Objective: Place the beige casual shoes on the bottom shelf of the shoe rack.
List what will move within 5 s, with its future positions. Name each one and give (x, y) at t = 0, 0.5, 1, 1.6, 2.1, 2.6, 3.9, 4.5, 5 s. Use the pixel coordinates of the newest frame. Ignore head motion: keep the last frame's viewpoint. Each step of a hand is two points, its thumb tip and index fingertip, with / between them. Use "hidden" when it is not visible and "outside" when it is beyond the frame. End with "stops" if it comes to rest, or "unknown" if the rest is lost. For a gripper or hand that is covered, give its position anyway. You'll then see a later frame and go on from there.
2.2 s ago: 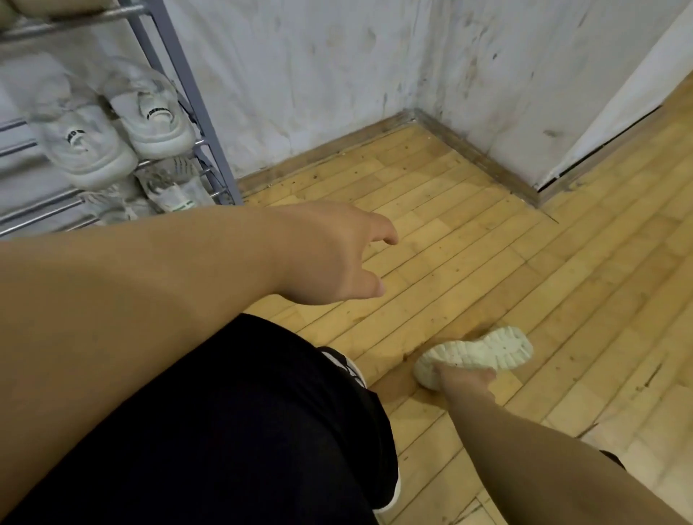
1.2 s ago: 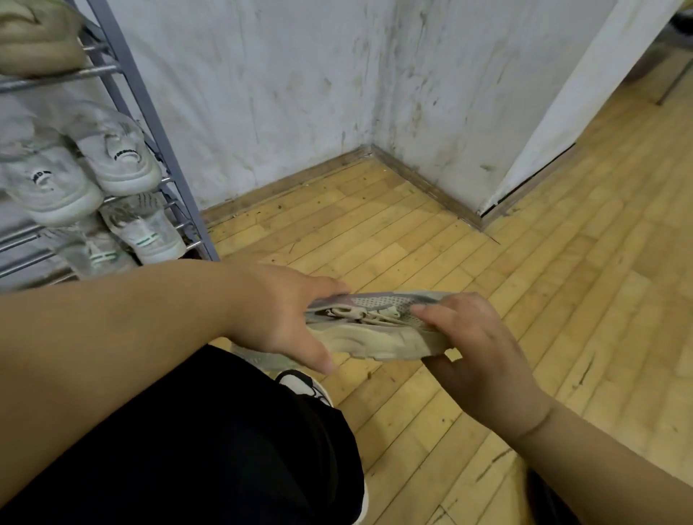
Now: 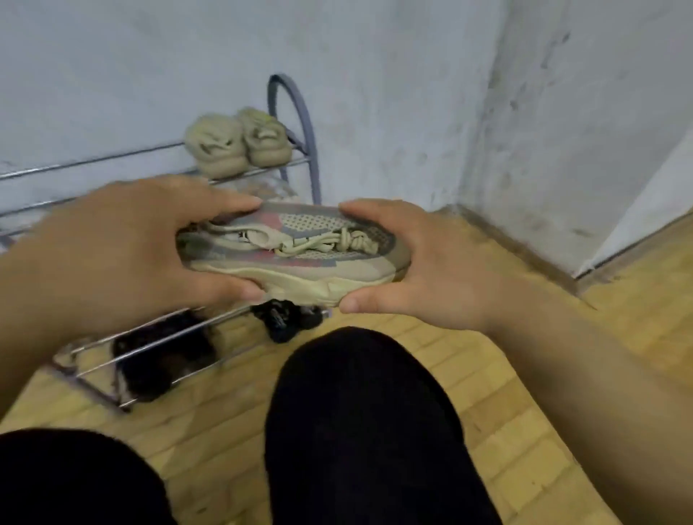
beige casual shoe with grey and pink trim: (295, 253) hidden outside outside outside outside (183, 262) (178, 264) (131, 221)
beige casual shoe with grey and pink trim: hidden outside outside outside outside outside (157, 330) (140, 336) (124, 314)

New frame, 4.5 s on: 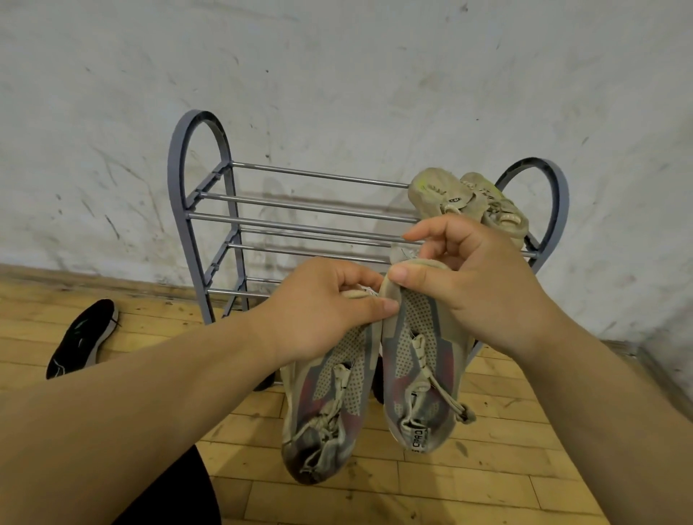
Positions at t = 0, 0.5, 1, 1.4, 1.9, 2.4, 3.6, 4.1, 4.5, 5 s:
beige casual shoe with grey and pink trim: (422, 352) (397, 284) (411, 315) (391, 309) (382, 306) (390, 316) (421, 386) (353, 394) (317, 318) (304, 312)
beige casual shoe with grey and pink trim: (330, 384) (328, 354) (333, 343) (329, 342) (328, 334) (328, 331) (255, 321) (232, 391) (264, 317) (261, 309)
left hand: (395, 303)/(398, 292) (332, 233)/(337, 234) (309, 207)/(312, 182) (327, 215)/(323, 208) (313, 210)/(317, 210) (324, 221)/(321, 188) (233, 296)/(280, 273) (217, 376)/(232, 358) (259, 313)/(262, 304) (265, 344)/(257, 321)
right hand: (390, 271)/(401, 237) (420, 280)/(424, 197) (405, 281)/(381, 236) (345, 327)/(343, 248) (338, 335)/(324, 245) (351, 312)/(332, 262) (396, 347)/(378, 312) (344, 369)/(345, 347) (312, 300)/(318, 292) (282, 345)/(300, 304)

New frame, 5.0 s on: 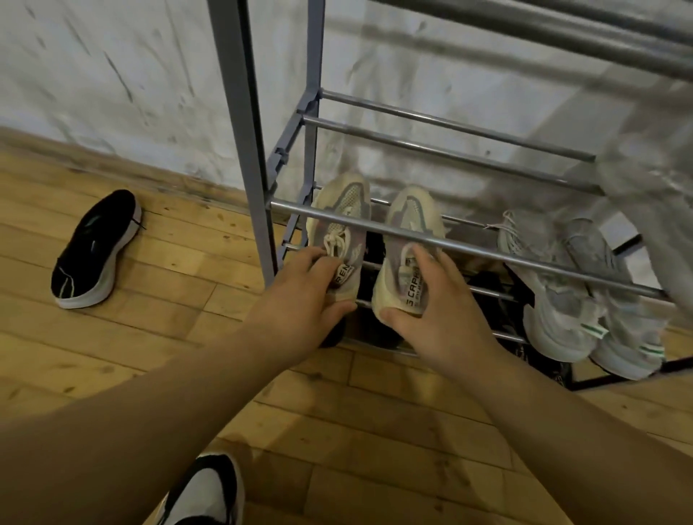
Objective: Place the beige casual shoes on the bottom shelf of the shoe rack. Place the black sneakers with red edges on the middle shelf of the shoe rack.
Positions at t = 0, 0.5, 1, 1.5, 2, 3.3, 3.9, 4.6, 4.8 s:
beige casual shoe with grey and pink trim: (408, 254) (377, 263) stops
beige casual shoe with grey and pink trim: (339, 238) (324, 240) stops
plain black shoe: (334, 333) (334, 333) (334, 333) (316, 330) (301, 328) hidden hidden hidden hidden
plain black shoe: (377, 328) (377, 328) (376, 331) (368, 324) (350, 334) hidden hidden hidden hidden
left hand: (353, 302)/(338, 260) (309, 356)/(307, 309) (313, 389)/(332, 339) (322, 382)/(326, 324) (305, 383)/(309, 318) outside outside unknown
right hand: (381, 309)/(412, 243) (383, 401)/(387, 366) (372, 353)/(384, 306) (365, 328)/(377, 309) (342, 373)/(357, 331) outside outside unknown

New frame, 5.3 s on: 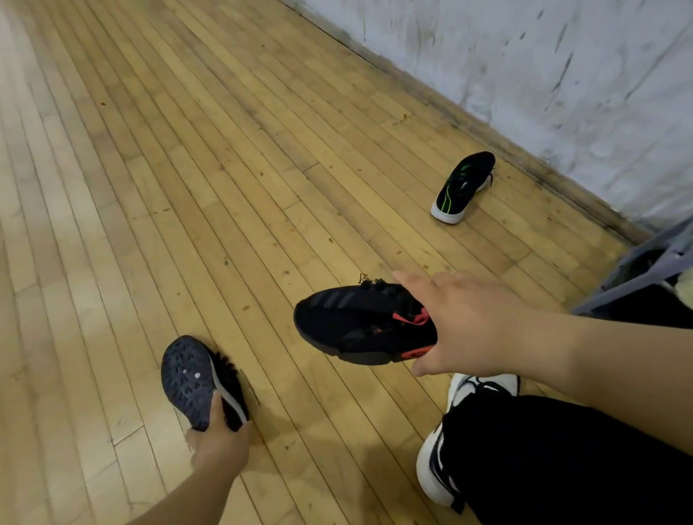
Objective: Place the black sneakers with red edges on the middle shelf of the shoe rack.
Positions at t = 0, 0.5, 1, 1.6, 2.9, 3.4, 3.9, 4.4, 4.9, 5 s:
black sneaker with red edges: (366, 323) (461, 285) (497, 280) outside hidden hidden hidden hidden hidden outside
black sneaker with green edges: (204, 384) (414, 353) (414, 353) hidden hidden hidden hidden hidden hidden hidden
left hand: (248, 418)/(215, 393) (309, 344)/(290, 330) (422, 293)/(386, 267) outside unknown
right hand: (410, 368)/(398, 269) (441, 319)/(477, 260) (484, 316)/(514, 254) unknown

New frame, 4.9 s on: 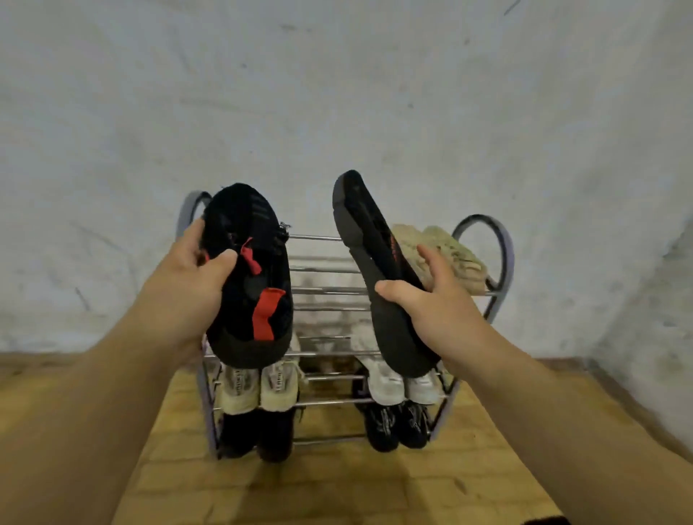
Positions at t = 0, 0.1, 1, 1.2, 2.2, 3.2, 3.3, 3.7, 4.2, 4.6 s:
black sneaker with red edges: (247, 276) (226, 281) (276, 273) (274, 274) (249, 280) (236, 352) (238, 345) (255, 321) (250, 317) (247, 316)
black sneaker with red edges: (384, 276) (355, 272) (336, 270) (329, 270) (348, 260) (372, 345) (350, 340) (311, 317) (302, 317) (298, 317)
left hand: (235, 250)/(243, 212) (208, 254)/(204, 219) (285, 271)/(264, 236) (284, 279)/(262, 232) (228, 298)/(237, 252) (206, 370)/(215, 337) (216, 359)/(217, 329) (246, 339)/(234, 308) (238, 327)/(220, 311) (257, 353)/(248, 336)
right hand: (375, 279)/(417, 237) (331, 269)/(373, 231) (344, 267)/(353, 257) (349, 277)/(347, 263) (394, 292)/(381, 258) (420, 360)/(403, 340) (392, 354)/(375, 334) (328, 334)/(330, 311) (301, 325)/(312, 307) (290, 341)/(310, 304)

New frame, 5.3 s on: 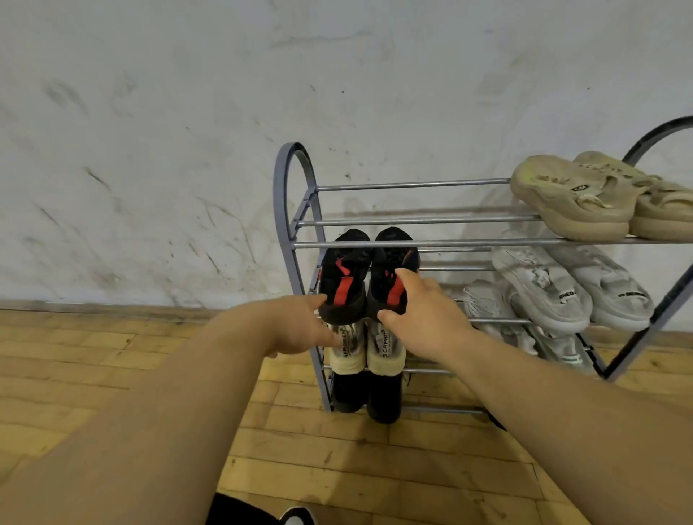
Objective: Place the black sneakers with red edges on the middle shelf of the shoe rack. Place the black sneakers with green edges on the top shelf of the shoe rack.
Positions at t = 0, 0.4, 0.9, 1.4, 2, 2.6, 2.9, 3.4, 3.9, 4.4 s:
black sneaker with green edges: hidden hidden outside outside (195, 484) (222, 444) (250, 397) (263, 389) (265, 397) (265, 403)
black sneaker with green edges: (196, 371) (196, 371) (196, 371) (196, 371) (196, 371) (196, 371) (196, 371) (196, 371) (196, 407) (202, 428)
left hand: (342, 336)/(327, 288) (159, 405)/(167, 354) outside outside (179, 472)/(193, 462) (186, 441)/(185, 424) (196, 436)/(190, 411) (208, 428)/(199, 405) (219, 464)/(221, 447) (231, 471)/(219, 433)
right hand: (379, 310)/(398, 266) (277, 409)/(285, 374) (171, 488)/(183, 453) (222, 503)/(233, 473) (242, 466)/(240, 426) (256, 435)/(246, 410) (273, 400)/(273, 375) (277, 400)/(290, 376) (279, 417)/(292, 390) (276, 426)/(290, 396)

